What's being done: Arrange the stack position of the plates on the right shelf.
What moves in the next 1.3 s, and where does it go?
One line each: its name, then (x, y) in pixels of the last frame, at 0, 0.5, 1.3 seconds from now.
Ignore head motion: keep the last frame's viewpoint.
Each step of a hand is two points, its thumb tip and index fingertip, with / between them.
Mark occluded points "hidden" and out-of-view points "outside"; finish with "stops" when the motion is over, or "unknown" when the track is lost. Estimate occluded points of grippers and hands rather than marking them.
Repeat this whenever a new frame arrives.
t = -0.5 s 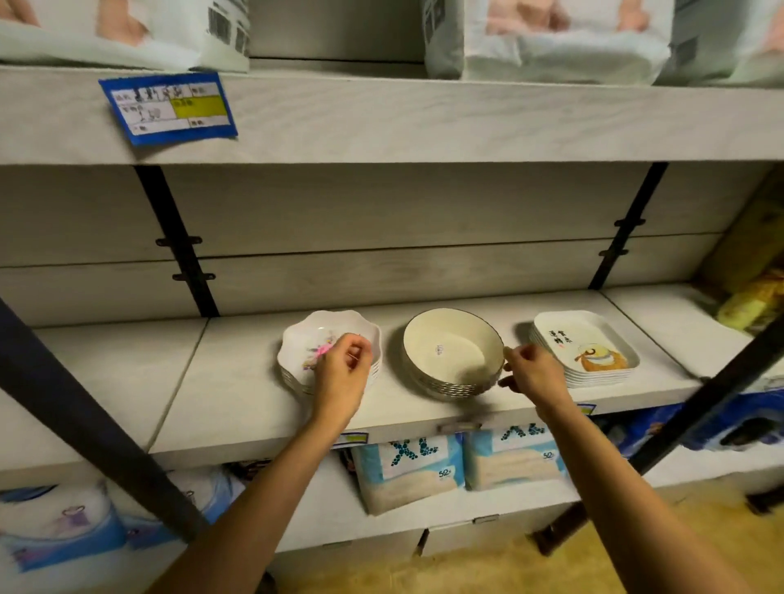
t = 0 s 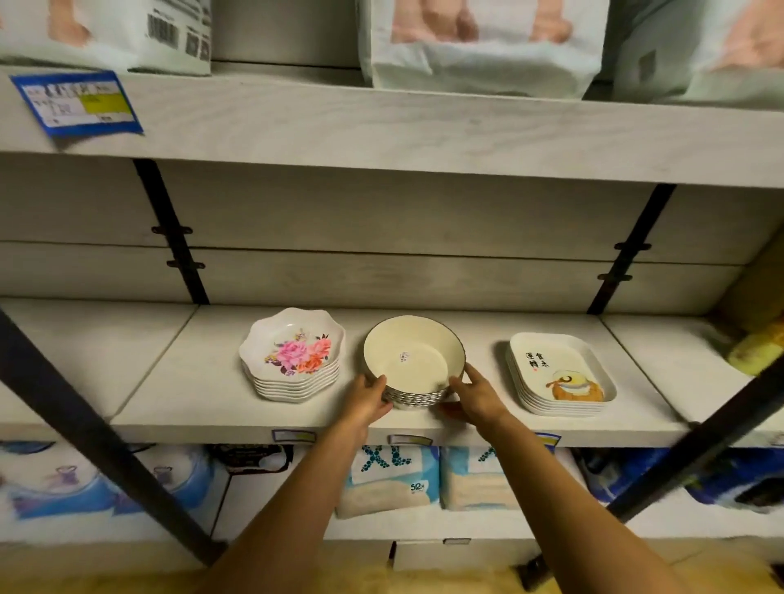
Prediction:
left hand: (386, 379)/(382, 374) (409, 374)/(416, 382) (518, 385)/(529, 386)
right hand: (447, 379)/(452, 365) (531, 365)/(526, 362) (592, 381)/(578, 380)

